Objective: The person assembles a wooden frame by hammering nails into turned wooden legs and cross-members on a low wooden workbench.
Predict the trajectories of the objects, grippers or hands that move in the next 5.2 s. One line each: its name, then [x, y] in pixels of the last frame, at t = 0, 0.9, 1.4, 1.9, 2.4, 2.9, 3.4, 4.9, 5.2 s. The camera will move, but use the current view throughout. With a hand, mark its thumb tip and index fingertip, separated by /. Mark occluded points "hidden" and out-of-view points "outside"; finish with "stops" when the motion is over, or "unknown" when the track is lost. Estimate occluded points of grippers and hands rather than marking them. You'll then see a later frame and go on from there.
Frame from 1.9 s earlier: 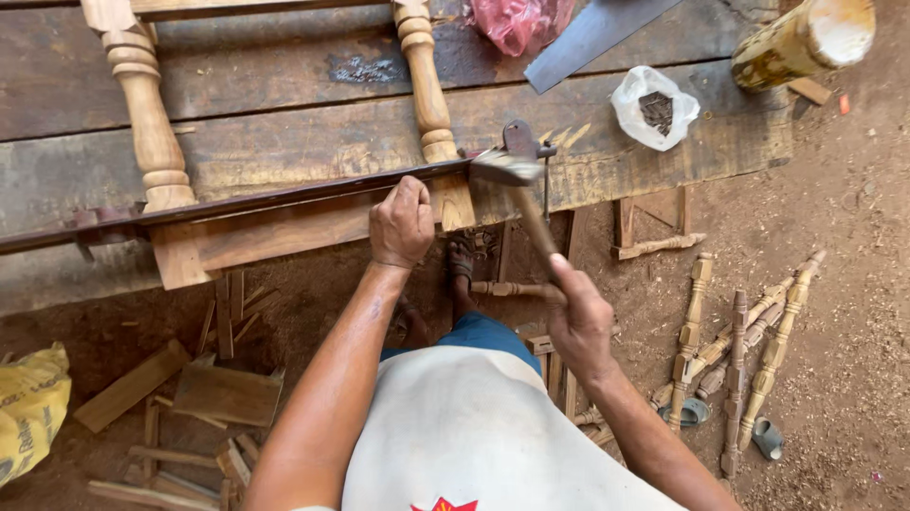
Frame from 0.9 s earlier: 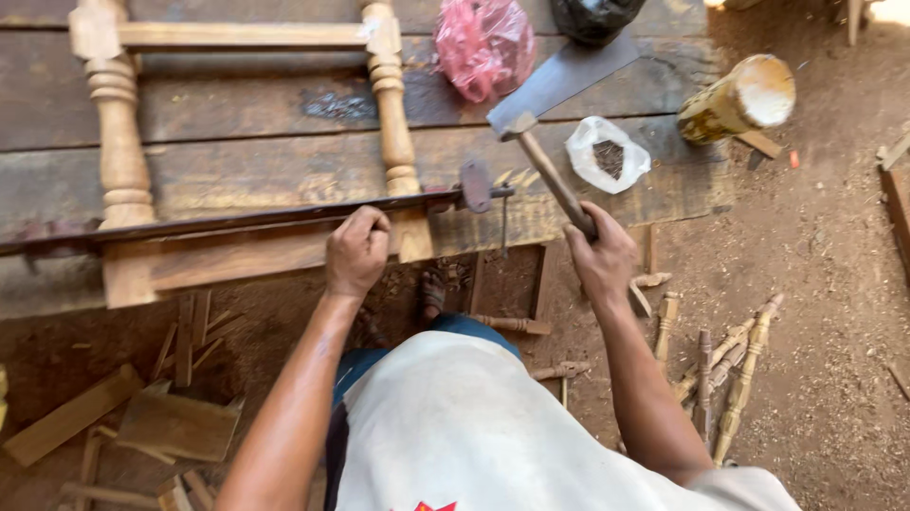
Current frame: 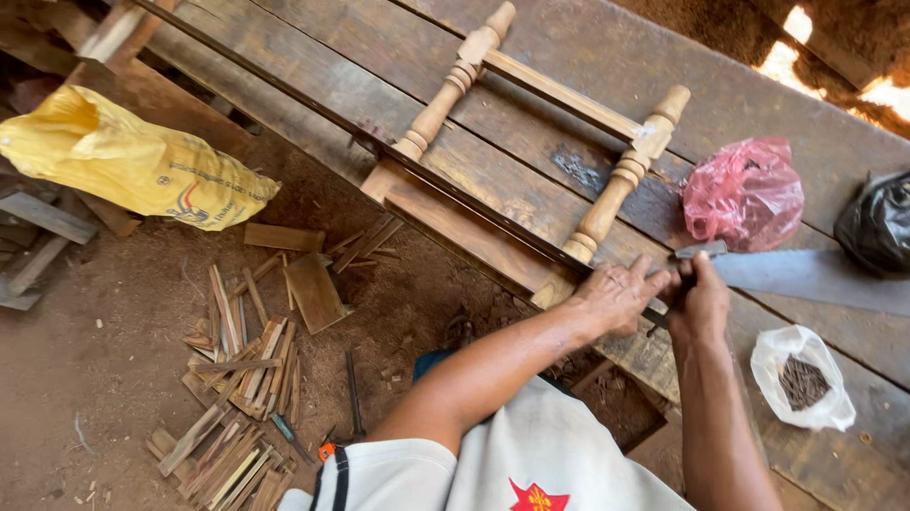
long metal bar clamp: [419, 170] [432, 166] [449, 181] [468, 197] [466, 200] [406, 148] [410, 143] [404, 159] [380, 141]
left hand: [626, 307]/[667, 270] [651, 318]/[669, 289] [642, 316]/[668, 286] [614, 312]/[647, 291] [618, 326]/[644, 294] [619, 324]/[647, 283] [606, 313]/[635, 281] [615, 316]/[639, 272] [451, 219]/[454, 200]
right hand: [704, 250]/[692, 263] [673, 338]/[654, 341] [666, 351]/[673, 342] [637, 350]/[640, 375] [626, 346]/[648, 344] [660, 315]/[654, 315] [724, 278]/[691, 294] [604, 341]/[615, 335] [575, 306]/[636, 301]

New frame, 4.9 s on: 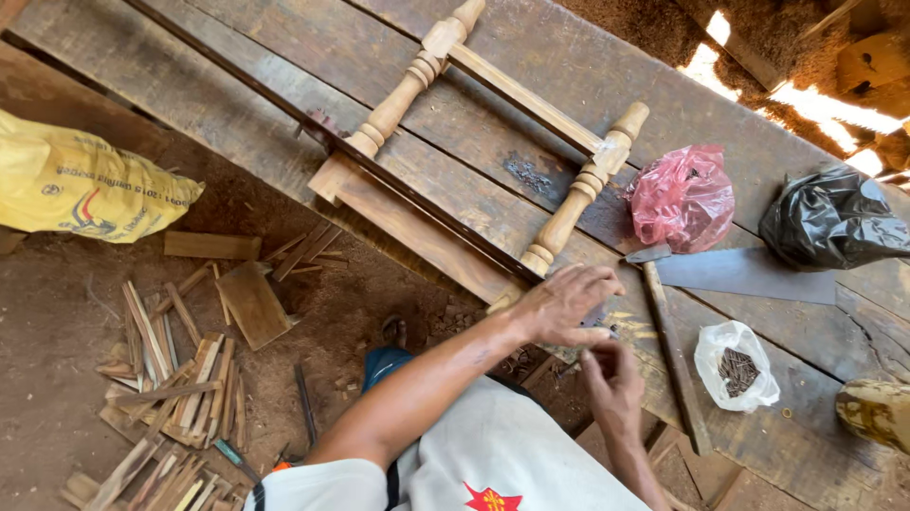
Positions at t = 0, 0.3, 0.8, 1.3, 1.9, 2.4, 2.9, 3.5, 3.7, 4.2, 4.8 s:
long metal bar clamp: [377, 170] [352, 153] [348, 147] [399, 101] [426, 44] [583, 19] stops
wooden frame with turned legs: [476, 170] [476, 170] [476, 170] [476, 170] [476, 170] [517, 174] [501, 177] [510, 172] [495, 163] stops
pink plastic bag of nails: [682, 199] [682, 199] [682, 199] [682, 199] [682, 199] [682, 199] [682, 199] [682, 199] [682, 199] [719, 214] [721, 215]
left hand: [596, 331]/[618, 288] [432, 238]/[435, 219] [286, 78]/[296, 85] [265, 10]/[279, 22] outside/[326, 13] [418, 133]/[418, 124] [417, 167]/[420, 120] [419, 170]/[408, 138] [463, 173]/[458, 151] [695, 216]/[706, 195] [681, 209]/[688, 199]
right hand: [584, 354]/[593, 346] [558, 322]/[615, 315] [583, 320]/[619, 320] [658, 172]/[693, 151] [661, 49]/[685, 38] [679, 109]/[716, 84] [567, 268]/[596, 282] [605, 279]/[613, 278] [705, 296]/[706, 291] [732, 227]/[743, 229] [730, 233]/[727, 219]

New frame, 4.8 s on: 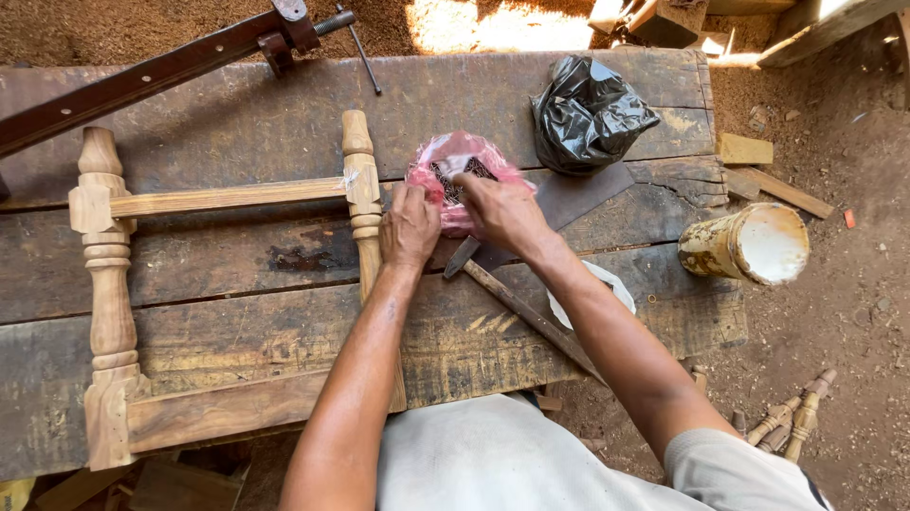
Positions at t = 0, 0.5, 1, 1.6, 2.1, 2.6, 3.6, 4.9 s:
hammer with wooden handle: [523, 312] [523, 312] [523, 312] [523, 312] [523, 312] [508, 297] [485, 403] [443, 398]
left hand: [427, 203]/[425, 189] [453, 229]/[410, 187] [442, 211]/[413, 180] [454, 253]/[468, 211] [435, 268]/[438, 244] [366, 309]/[371, 298] [349, 376]/[350, 359] [347, 377]/[348, 368]
right hand: [475, 199]/[465, 188] [491, 200]/[493, 184] [506, 177]/[501, 176] [483, 204]/[484, 194] [480, 196]/[482, 187] [456, 296]/[471, 275] [450, 508]/[464, 462] [434, 505]/[424, 484]

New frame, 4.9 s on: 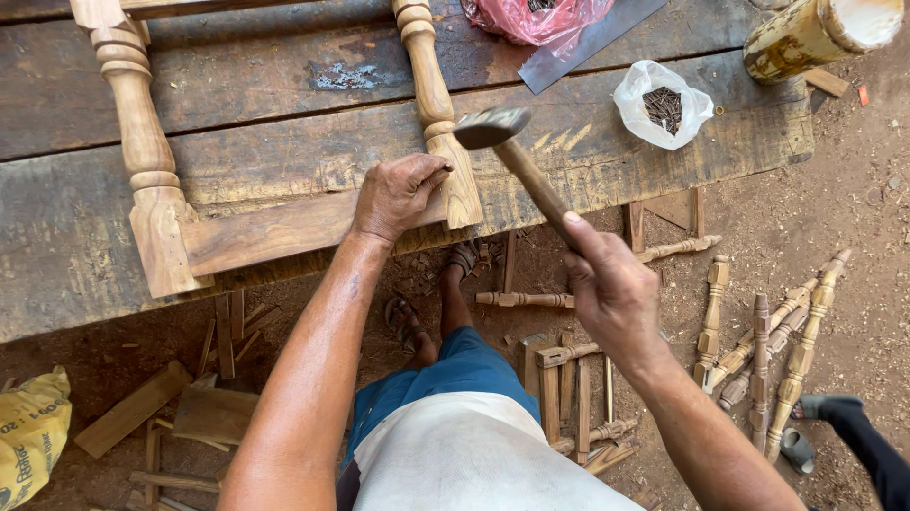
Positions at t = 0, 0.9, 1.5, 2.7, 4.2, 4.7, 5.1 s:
hammer with wooden handle: [543, 199] [523, 208] [561, 235] [535, 221] [532, 216] [544, 239] [542, 240]
right hand: [570, 253]/[568, 216] [560, 263]/[553, 220] [559, 289]/[559, 274] [559, 284]/[565, 239] [558, 274]/[558, 234] [556, 292]/[565, 258] [559, 291]/[568, 253]

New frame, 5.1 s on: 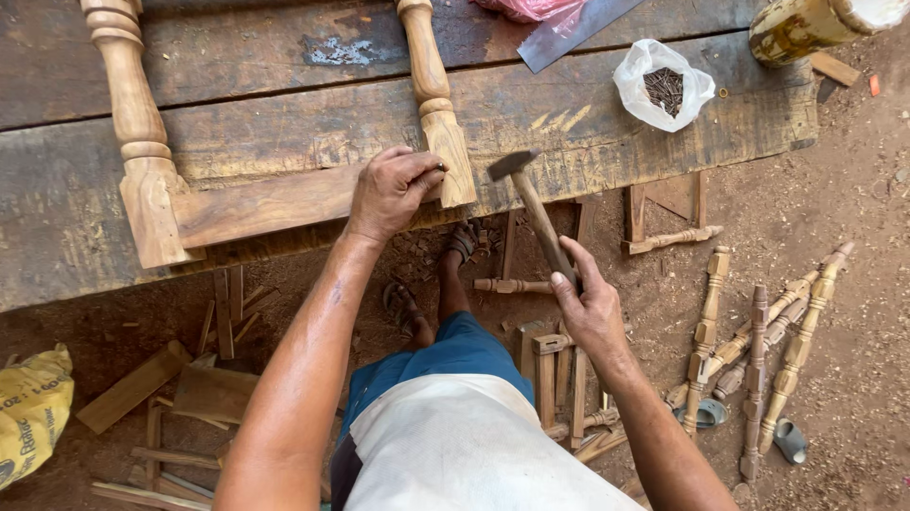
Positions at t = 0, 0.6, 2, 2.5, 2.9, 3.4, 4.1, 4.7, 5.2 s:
hammer with wooden handle: [543, 230] [529, 215] [545, 202] [515, 215] [528, 209] [539, 192] [429, 246] [311, 178] [279, 200]
left hand: [442, 176]/[440, 166] [445, 177]/[444, 164] [436, 173]/[444, 167] [437, 172]/[442, 165] [444, 168]/[442, 168] [449, 180]/[450, 168] [181, 183]/[182, 167] [199, 195]/[199, 185] [206, 198]/[201, 185]
right hand: [557, 281]/[569, 242] [550, 276]/[563, 230] [570, 270]/[577, 233] [555, 271]/[549, 231] [558, 268]/[555, 227] [551, 235]/[558, 197] [448, 293]/[455, 260] [342, 238]/[338, 187] [330, 255]/[317, 211]

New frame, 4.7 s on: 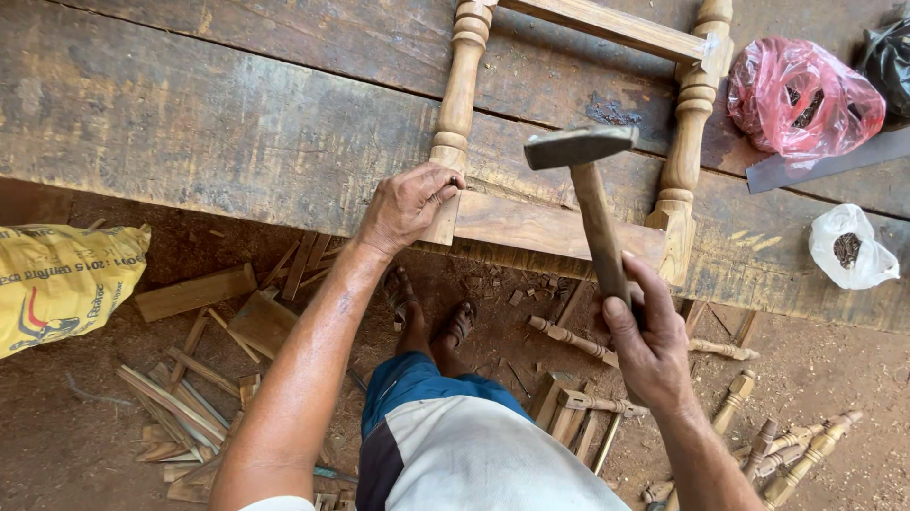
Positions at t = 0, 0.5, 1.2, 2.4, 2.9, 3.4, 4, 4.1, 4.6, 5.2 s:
hammer with wooden handle: [600, 238] [547, 237] [532, 228] [548, 239] [560, 237] [525, 237] [569, 249] [568, 263] [569, 277] [544, 257]
left hand: [459, 190]/[462, 182] [463, 196]/[466, 183] [459, 196]/[461, 187] [460, 202]/[462, 190] [460, 204]/[462, 192] [456, 195]/[470, 177] [462, 191]/[459, 190] [449, 178]/[451, 174] [451, 208]/[451, 201] [448, 207]/[449, 198]
right hand: [610, 305]/[623, 258] [575, 307]/[582, 264] [571, 294]/[569, 255] [572, 301]/[580, 260] [583, 301]/[589, 267] [565, 294]/[552, 255] [595, 313]/[601, 269] [593, 322]/[600, 281] [591, 333]/[597, 300] [566, 317]/[575, 272]

